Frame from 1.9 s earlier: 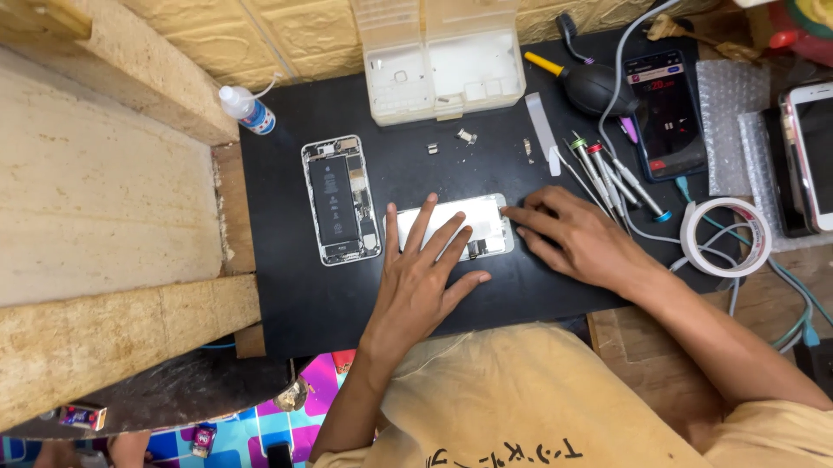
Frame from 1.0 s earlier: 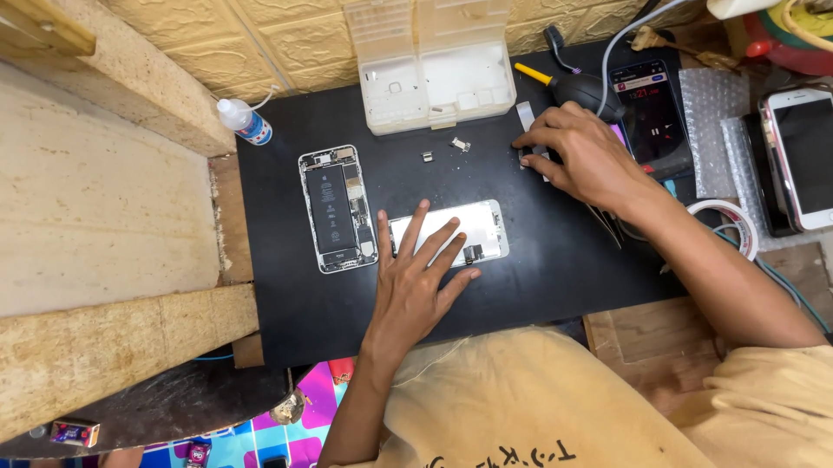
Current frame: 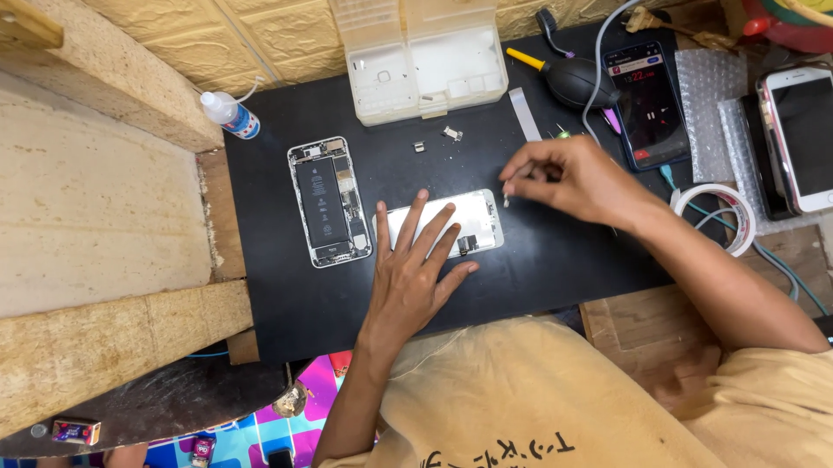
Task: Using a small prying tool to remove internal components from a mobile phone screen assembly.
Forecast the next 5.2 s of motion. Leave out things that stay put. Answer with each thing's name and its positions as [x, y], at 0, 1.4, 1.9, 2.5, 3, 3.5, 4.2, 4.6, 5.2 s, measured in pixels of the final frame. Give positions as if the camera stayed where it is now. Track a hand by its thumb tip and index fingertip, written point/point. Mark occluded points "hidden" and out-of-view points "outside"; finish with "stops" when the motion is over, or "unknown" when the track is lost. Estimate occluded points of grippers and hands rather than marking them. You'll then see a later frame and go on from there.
small metal bracket: [506, 198] [490, 209] stops
precision screwdriver with blue cap: [627, 179] [627, 179] [627, 179] [627, 179] [627, 179] [627, 179] [627, 179] [627, 179] [614, 165]
left hand: [481, 264]/[461, 229] [508, 263]/[486, 222] [514, 265]/[498, 224] stops
right hand: [511, 196]/[503, 185] [495, 208]/[491, 198] [489, 209]/[488, 200] [503, 211]/[496, 211] [503, 211]/[496, 211] [504, 211]/[498, 213] [507, 211]/[498, 209] [529, 196]/[519, 189] [634, 182]/[632, 174]

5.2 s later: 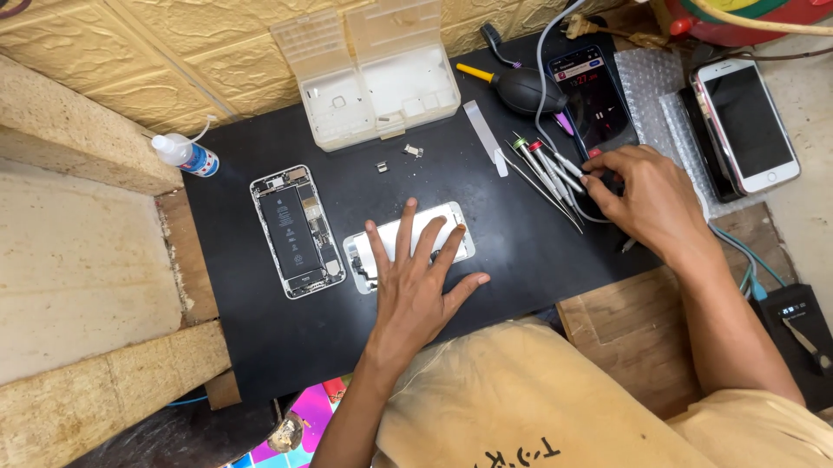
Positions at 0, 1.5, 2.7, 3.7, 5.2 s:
precision screwdriver with blue cap: [569, 166] [508, 111] [495, 109] [496, 115] [469, 198]
right hand: [590, 180]/[588, 173] [492, 122]/[547, 66] [482, 120]/[523, 71] [484, 128]/[526, 78] [459, 209]/[478, 172]

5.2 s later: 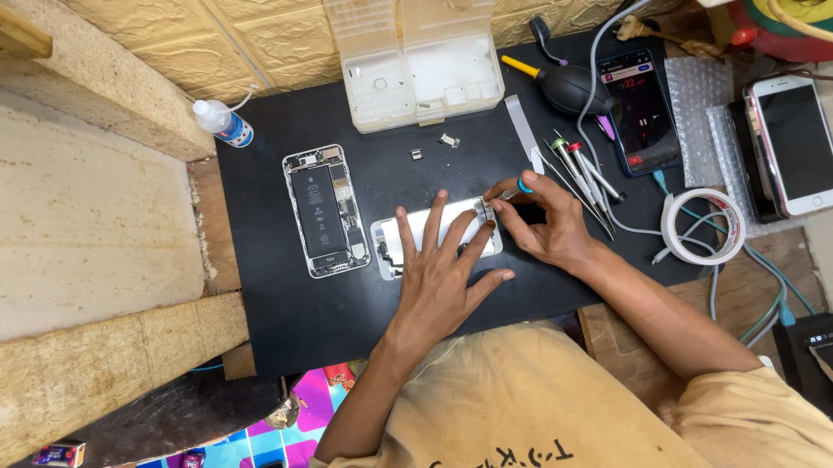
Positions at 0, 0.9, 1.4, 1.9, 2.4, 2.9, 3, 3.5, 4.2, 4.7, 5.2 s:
precision screwdriver with blue cap: [509, 194] [508, 189] [557, 139] [547, 126] [542, 125] [543, 123] [543, 124] [545, 125] [541, 191] [525, 202] [522, 201]
right hand: [493, 204]/[520, 168] [494, 197]/[517, 164] [538, 153]/[599, 102] [533, 137]/[585, 94] [529, 138]/[579, 93] [529, 136]/[580, 89] [528, 137]/[579, 90] [530, 137]/[583, 90] [525, 204]/[579, 156] [511, 214]/[551, 170] [507, 211]/[542, 168]

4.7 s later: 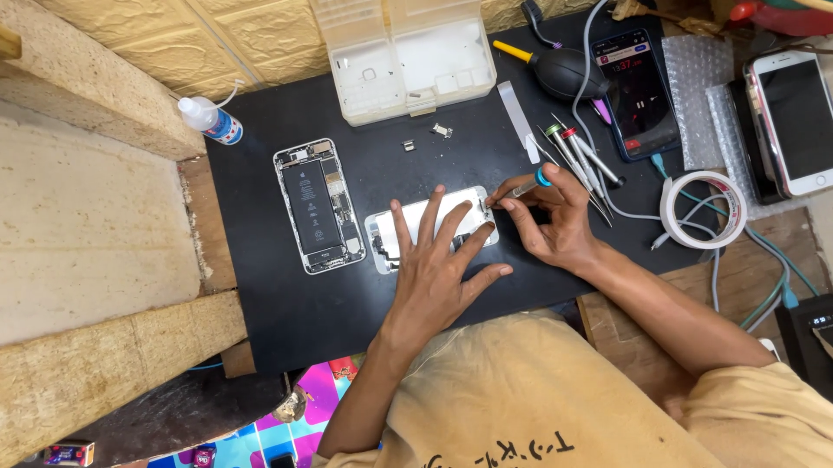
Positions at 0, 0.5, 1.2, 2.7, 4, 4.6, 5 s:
precision screwdriver with blue cap: [519, 191] [516, 190] [509, 193] [548, 112] [533, 121] [540, 117] [544, 112]
left hand: [512, 268]/[491, 228] [512, 269]/[491, 229] [498, 276]/[471, 235] [447, 262]/[421, 231] stops
right hand: [505, 204]/[545, 158] [502, 200]/[535, 155] [499, 202]/[520, 169] [530, 123]/[589, 73] [519, 132]/[565, 88] [526, 128]/[572, 81] [532, 123]/[583, 73]

